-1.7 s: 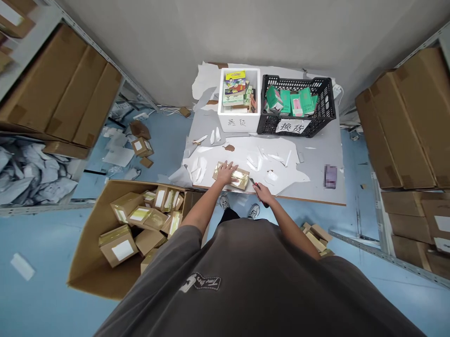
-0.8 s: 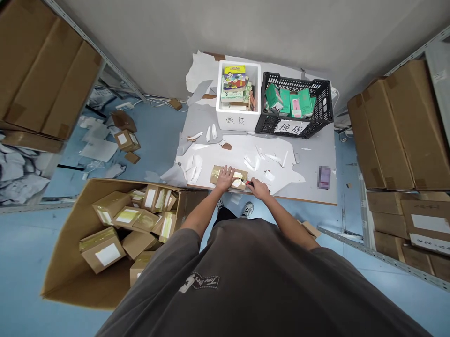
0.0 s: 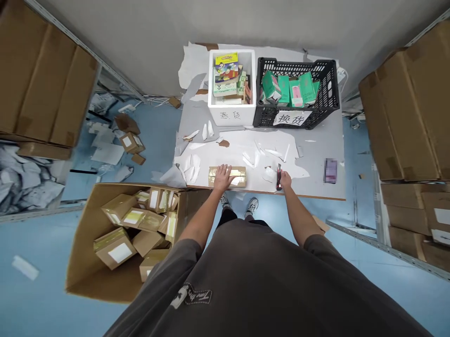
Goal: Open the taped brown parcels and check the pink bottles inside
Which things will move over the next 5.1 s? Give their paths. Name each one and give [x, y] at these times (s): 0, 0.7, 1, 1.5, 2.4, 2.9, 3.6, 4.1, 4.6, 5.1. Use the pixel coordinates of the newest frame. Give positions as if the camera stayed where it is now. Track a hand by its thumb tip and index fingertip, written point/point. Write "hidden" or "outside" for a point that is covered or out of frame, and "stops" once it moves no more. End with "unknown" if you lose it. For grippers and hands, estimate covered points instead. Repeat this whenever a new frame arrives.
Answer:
taped brown parcel: [228, 177] [226, 171] [224, 167] [222, 169] [221, 170] [223, 168] [223, 166] [215, 166] [209, 163] [209, 163]
green product box: hidden hidden hidden [217, 171] [217, 171] [217, 172] [219, 164] [217, 157] [228, 162] [257, 163]
left hand: [235, 175]/[231, 166] [223, 173]/[225, 165] [209, 166]/[208, 157] [216, 179]/[221, 174] [220, 191]/[222, 188] [224, 190]/[224, 188] [222, 190]/[219, 188] [221, 186]/[217, 184] [224, 171]/[231, 159] [251, 169]/[251, 155]
right hand: [282, 168]/[279, 174] [235, 170]/[243, 165] [228, 158]/[238, 152] [229, 170]/[240, 155] [229, 172]/[224, 168] [223, 165]/[216, 150] [218, 175]/[229, 160] [219, 167]/[231, 149] [231, 172]/[242, 149] [266, 165]/[263, 151]

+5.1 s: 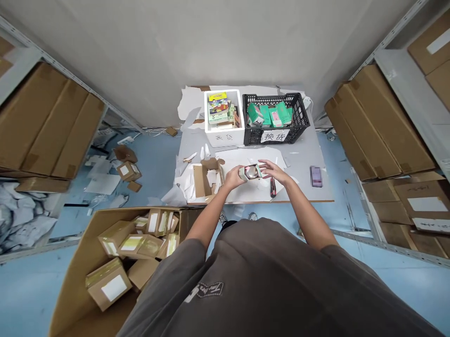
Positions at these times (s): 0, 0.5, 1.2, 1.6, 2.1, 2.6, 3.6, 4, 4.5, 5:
green product box: [251, 172] [248, 172] [244, 180] [245, 180] [244, 180] [243, 178] [244, 180] [242, 178] [243, 179] [246, 179]
left hand: [247, 180]/[245, 168] [249, 181]/[244, 167] [241, 187]/[238, 172] [242, 183]/[239, 173] [238, 178]/[240, 174] [239, 176]/[240, 174] [238, 179]/[238, 178] [239, 177]/[239, 174] [243, 183]/[243, 174] [247, 187]/[246, 175]
right hand: [259, 173]/[255, 162] [244, 178]/[246, 164] [244, 187]/[245, 172] [244, 186]/[244, 174] [243, 186]/[245, 174] [247, 180]/[244, 169] [242, 170]/[245, 173] [245, 180]/[245, 176] [241, 186]/[244, 180] [247, 183]/[248, 179]

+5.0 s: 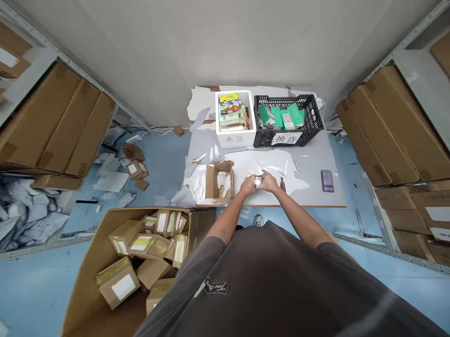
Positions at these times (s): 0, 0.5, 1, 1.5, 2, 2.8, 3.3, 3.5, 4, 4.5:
pink bottle with silver lid: [258, 181] [255, 183] [256, 183] [259, 169] [261, 158] [262, 152] [263, 147] [267, 146] [264, 147] [259, 147]
left hand: [258, 190]/[256, 177] [257, 192]/[255, 181] [256, 193]/[255, 181] [261, 194]/[255, 176] [261, 175]/[253, 157] [266, 174]/[252, 149] [269, 172]/[253, 145] [269, 174]/[257, 146] [270, 172]/[251, 142] [268, 172]/[248, 140]
right hand: [258, 186]/[259, 182] [256, 189]/[257, 183] [256, 189]/[259, 180] [265, 171]/[268, 163] [261, 151]/[270, 145] [265, 162]/[265, 136] [264, 165]/[266, 134] [262, 163]/[269, 133] [260, 164]/[271, 134] [261, 170]/[266, 136]

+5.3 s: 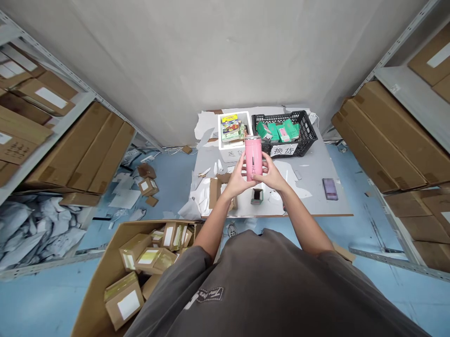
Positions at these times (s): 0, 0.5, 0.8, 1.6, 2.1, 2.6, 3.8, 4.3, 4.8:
green product box: [257, 196] [257, 196] [257, 196] [257, 196] [258, 198] [259, 197] [256, 193] [263, 180] [274, 139]
pink bottle with silver lid: [254, 158] [253, 163] [253, 163] [257, 177] [257, 184] [259, 188] hidden hidden hidden
left hand: [262, 182]/[243, 149] [251, 167]/[248, 154] [252, 168]/[248, 154] [258, 174]/[258, 161] [257, 185]/[259, 173] [259, 193]/[261, 180] unknown
right hand: [251, 176]/[258, 150] [254, 166]/[256, 159] [255, 166]/[256, 159] [257, 189]/[258, 171] [260, 193]/[261, 193] [258, 203]/[257, 190] [256, 197]/[257, 187] [259, 175]/[261, 165] [278, 140]/[282, 133]

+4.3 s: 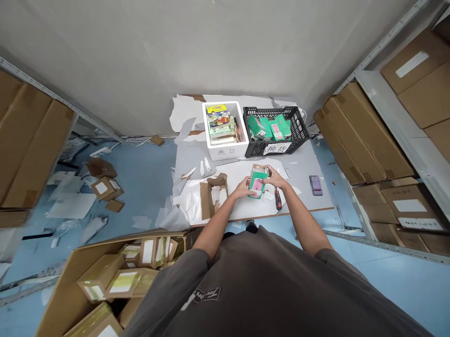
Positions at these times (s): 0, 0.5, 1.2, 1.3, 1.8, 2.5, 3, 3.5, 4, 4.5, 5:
taped brown parcel: [214, 196] [214, 196] [214, 196] [214, 196] [219, 201] [227, 196] [338, 206] [418, 294] [368, 310] hidden hidden
green product box: [258, 182] [269, 137] [285, 123] [284, 120] [287, 123] stops
left hand: [256, 194]/[254, 178] [278, 144]/[268, 131] [274, 122]/[263, 111] [261, 130]/[251, 118] [216, 220]/[218, 207] [218, 216]/[222, 215] [309, 219]/[312, 221] [383, 273]/[407, 276] [327, 224]/[332, 217] [235, 284]/[240, 283] outside
right hand: [260, 181]/[260, 169] [278, 142]/[279, 132] [294, 116]/[293, 112] [281, 122]/[280, 116] [222, 206]/[216, 194] [239, 215]/[237, 213] [328, 229]/[327, 226] [397, 299]/[407, 290] [344, 224]/[344, 212] [231, 288]/[228, 275] outside/[159, 328]

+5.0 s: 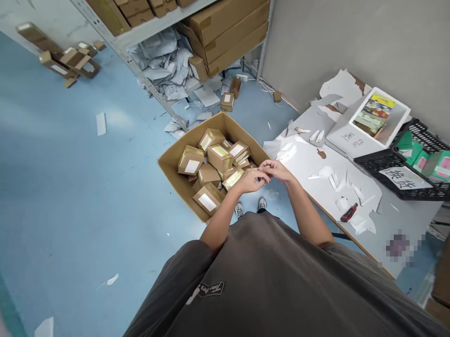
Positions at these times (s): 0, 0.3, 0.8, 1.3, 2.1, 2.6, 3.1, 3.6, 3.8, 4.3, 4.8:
brown parcel with yellowish tape and label: [220, 157] [220, 157] [220, 157] [220, 153] [222, 141] [297, 139] [332, 173] [336, 171] [342, 173] [341, 170] [347, 169]
left hand: [263, 180]/[269, 184] [256, 171]/[262, 174] [247, 156]/[252, 155] unknown
right hand: [259, 169]/[261, 171] [250, 160]/[256, 163] [243, 148]/[242, 146] [232, 159]/[227, 150] [234, 156]/[226, 142] [290, 162]/[296, 146] [322, 188]/[330, 178] [328, 188]/[335, 178] [346, 181]/[354, 174] stops

